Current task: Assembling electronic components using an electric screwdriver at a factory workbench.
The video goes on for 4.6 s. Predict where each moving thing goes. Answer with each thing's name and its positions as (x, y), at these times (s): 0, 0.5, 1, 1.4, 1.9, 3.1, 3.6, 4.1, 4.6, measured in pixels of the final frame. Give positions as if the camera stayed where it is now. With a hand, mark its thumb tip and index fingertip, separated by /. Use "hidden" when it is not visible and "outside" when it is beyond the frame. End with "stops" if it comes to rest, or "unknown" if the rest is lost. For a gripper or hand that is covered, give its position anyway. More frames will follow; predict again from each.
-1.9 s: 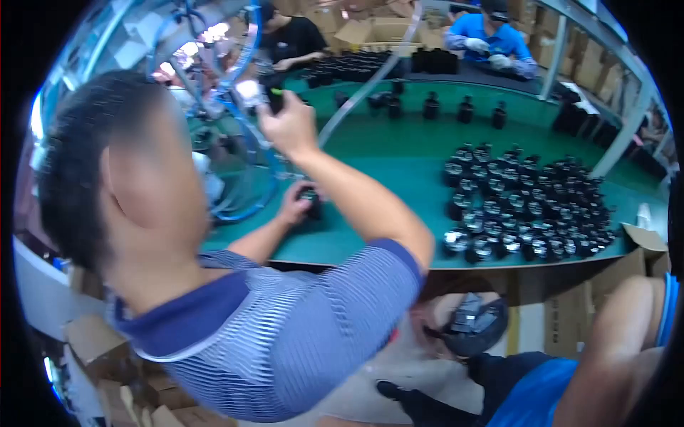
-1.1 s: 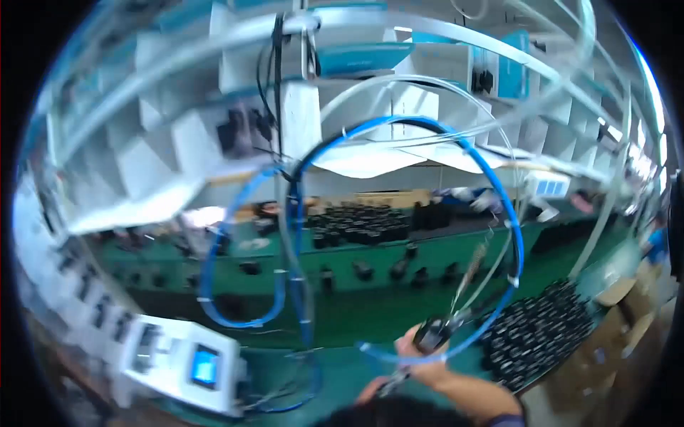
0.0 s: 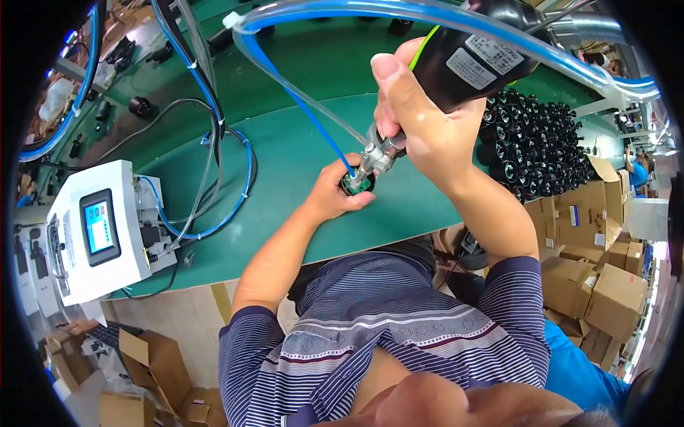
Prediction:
black and green electric screwdriver: (449, 80) (491, 84) (448, 106) (447, 111) (533, 91) (498, 62) (508, 55) (437, 107) (437, 95)
black cylindrical housing with circuit board: (357, 181) (351, 194) (349, 193) (350, 193) (390, 107) (419, 26) hidden hidden hidden
black cylindrical housing with circuit board: hidden hidden hidden hidden outside outside (400, 236) (290, 256) (305, 237)
left hand: (366, 203)/(363, 169) (369, 197)/(361, 161) (368, 207)/(359, 180) (369, 206)/(361, 176) (399, 117)/(396, 88) (389, 2)/outside (362, 203)/(352, 167) (364, 218)/(356, 186) (364, 216)/(358, 180)
right hand: (374, 71)/(388, 59) (393, 62)/(404, 61) (376, 84)/(387, 75) (378, 100)/(383, 93) (502, 101)/(501, 76) (495, 80)/(503, 54) (427, 34)/(435, 18) (363, 92)/(372, 79) (358, 92)/(362, 86)

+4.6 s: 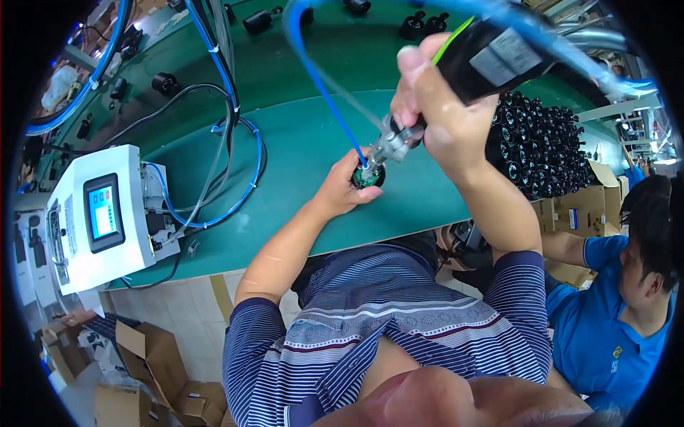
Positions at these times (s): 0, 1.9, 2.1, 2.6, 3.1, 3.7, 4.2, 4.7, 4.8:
black and green electric screwdriver: (468, 75) (464, 73) (464, 83) (489, 61) (463, 78) (489, 72) (463, 90) (536, 77) (515, 72)
black cylindrical housing with circuit board: (368, 174) (365, 173) (367, 173) (370, 176) (373, 177) (368, 171) (365, 174) (425, 84) (437, 65)
left hand: (380, 194)/(376, 158) (378, 191)/(370, 158) (379, 190)/(372, 154) (379, 188)/(375, 156) (381, 192)/(379, 160) (382, 185)/(373, 157) (380, 186)/(372, 159) (412, 100)/(406, 76) (422, 43)/(427, 31)
right hand: (399, 65)/(403, 61) (405, 53)/(411, 47) (399, 63)/(409, 59) (421, 34)/(432, 38) (397, 66)/(408, 62) (426, 50)/(434, 46) (405, 72)/(413, 69) (512, 78)/(512, 46) (496, 86)/(498, 65)

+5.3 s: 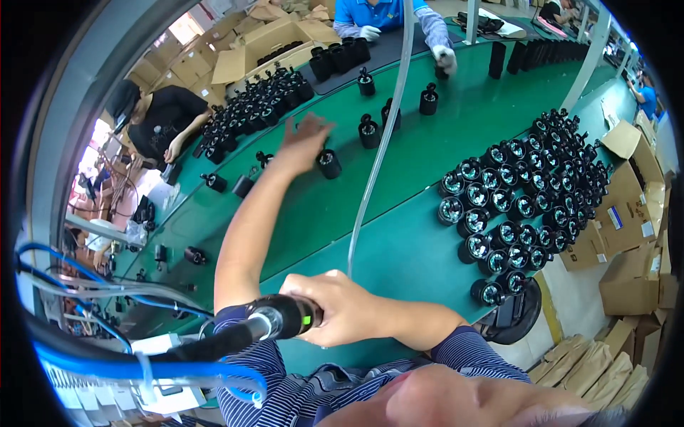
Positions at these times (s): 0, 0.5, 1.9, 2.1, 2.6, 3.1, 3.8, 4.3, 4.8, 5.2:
black and green electric screwdriver: (286, 316) (273, 318) hidden (213, 399) (196, 411) (209, 397) (198, 410) (210, 400) (195, 412) (208, 403)
black cylindrical housing with circuit board: (300, 132) (290, 130) (336, 333) (336, 333) (330, 328) stops
left hand: (313, 146)/(329, 128) (299, 143)/(288, 120) (284, 389)/(282, 367) (283, 388)/(282, 368) (282, 386)/(280, 364) (281, 387)/(283, 367) (284, 384)/(280, 360) (290, 383)/(284, 363) (296, 380)/(284, 358) (303, 386)/(289, 364)

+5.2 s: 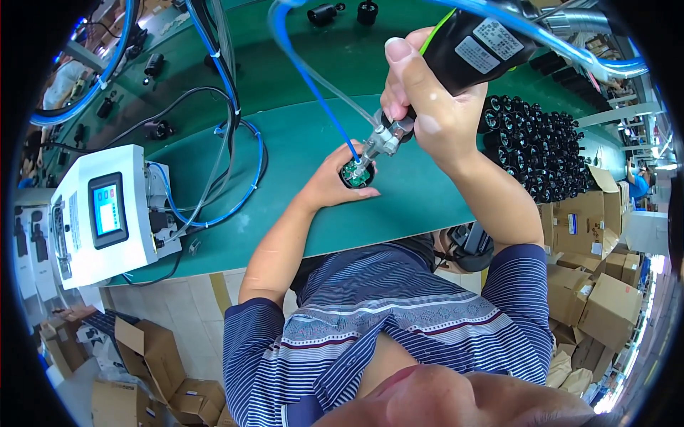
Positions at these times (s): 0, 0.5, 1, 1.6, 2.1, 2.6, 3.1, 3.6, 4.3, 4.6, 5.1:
black and green electric screwdriver: (451, 66) (436, 82) (462, 71) (442, 89) (527, 82) (509, 70) (510, 68) (520, 73) (455, 93) (451, 103) (473, 95)
black cylindrical housing with circuit board: (357, 173) (357, 173) (354, 171) (353, 166) (396, 74) (418, 25) (402, 33) stops
black cylindrical housing with circuit board: (324, 14) (324, 14) (324, 14) (324, 14) (324, 14) (324, 14) (329, 19) (361, 175) (373, 178) stops
left hand: (374, 196)/(372, 157) (374, 195)/(370, 160) (370, 185)/(364, 160) (372, 183)/(365, 153) (402, 78)/(403, 56) (425, 12)/(434, 8) (373, 10)/outside (387, 184)/(376, 153) (382, 194)/(379, 167) stops
right hand: (391, 53)/(398, 47) (375, 71)/(383, 67) (402, 47)/(406, 43) (386, 71)/(387, 65) (497, 87)/(500, 68) (506, 83)/(511, 61) (498, 74)/(510, 58) (461, 56)/(467, 49) (402, 77)/(405, 74) (400, 84)/(404, 80) (419, 60)/(422, 57)

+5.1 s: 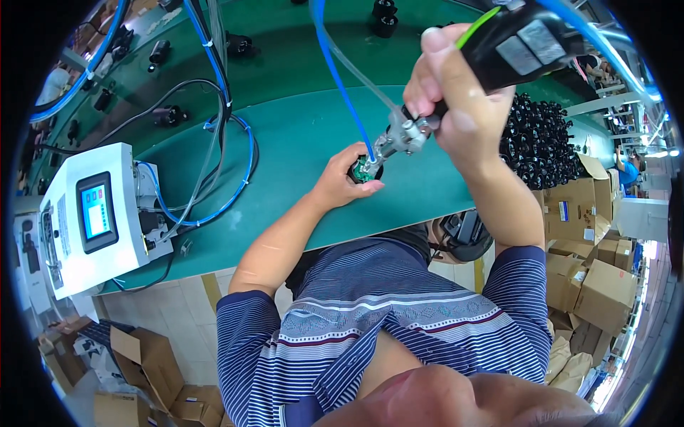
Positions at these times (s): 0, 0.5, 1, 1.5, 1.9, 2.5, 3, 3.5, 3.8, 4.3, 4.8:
black and green electric screwdriver: (486, 66) (495, 63) (504, 60) (517, 55) (478, 75) (491, 64) (475, 71) (498, 55) (510, 68) (480, 81) (597, 70)
black cylindrical housing with circuit board: (366, 170) (366, 168) (363, 166) (362, 167) (364, 168) (368, 167) (366, 169) (367, 165) (362, 164) (362, 166) (388, 138)
left hand: (378, 185)/(376, 150) (380, 188)/(381, 152) (379, 184)/(376, 144) (378, 183)/(375, 148) (381, 185)/(375, 154) (381, 183)/(378, 148) (381, 185)/(382, 152) (382, 184)/(380, 149) (383, 180)/(378, 148) (381, 183)/(375, 153) (413, 152)/(401, 119)

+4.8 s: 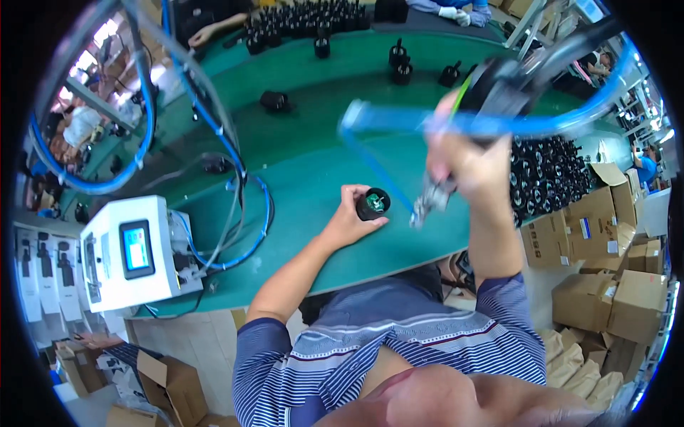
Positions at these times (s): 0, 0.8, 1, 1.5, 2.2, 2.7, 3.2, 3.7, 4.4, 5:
black and green electric screwdriver: (481, 112) (469, 146) (467, 159) (433, 158) (370, 153) (362, 158) (359, 150) (354, 165) (365, 158) (381, 141)
black cylindrical housing with circuit board: (372, 203) (363, 84) stops
black cylindrical housing with circuit board: (275, 101) (275, 101) (284, 110) (336, 200) (361, 227) (362, 222) stops
left hand: (381, 218)/(367, 192) (330, 65)/(314, 62) (302, 88)/(273, 99) (348, 202)/(329, 166) (363, 239)/(355, 213) (362, 238)/(356, 209) (358, 237)/(355, 211) (358, 238)/(356, 214) (362, 240)/(356, 214) (360, 234)/(356, 209)
right hand: (424, 127)/(433, 123) (439, 162)/(447, 143) (434, 169)/(443, 152) (385, 169)/(393, 155) (333, 153)/(335, 146) (332, 151)/(336, 145) (322, 147)/(326, 142) (319, 157)/(325, 154) (325, 156)/(331, 154) (322, 129)/(334, 132)

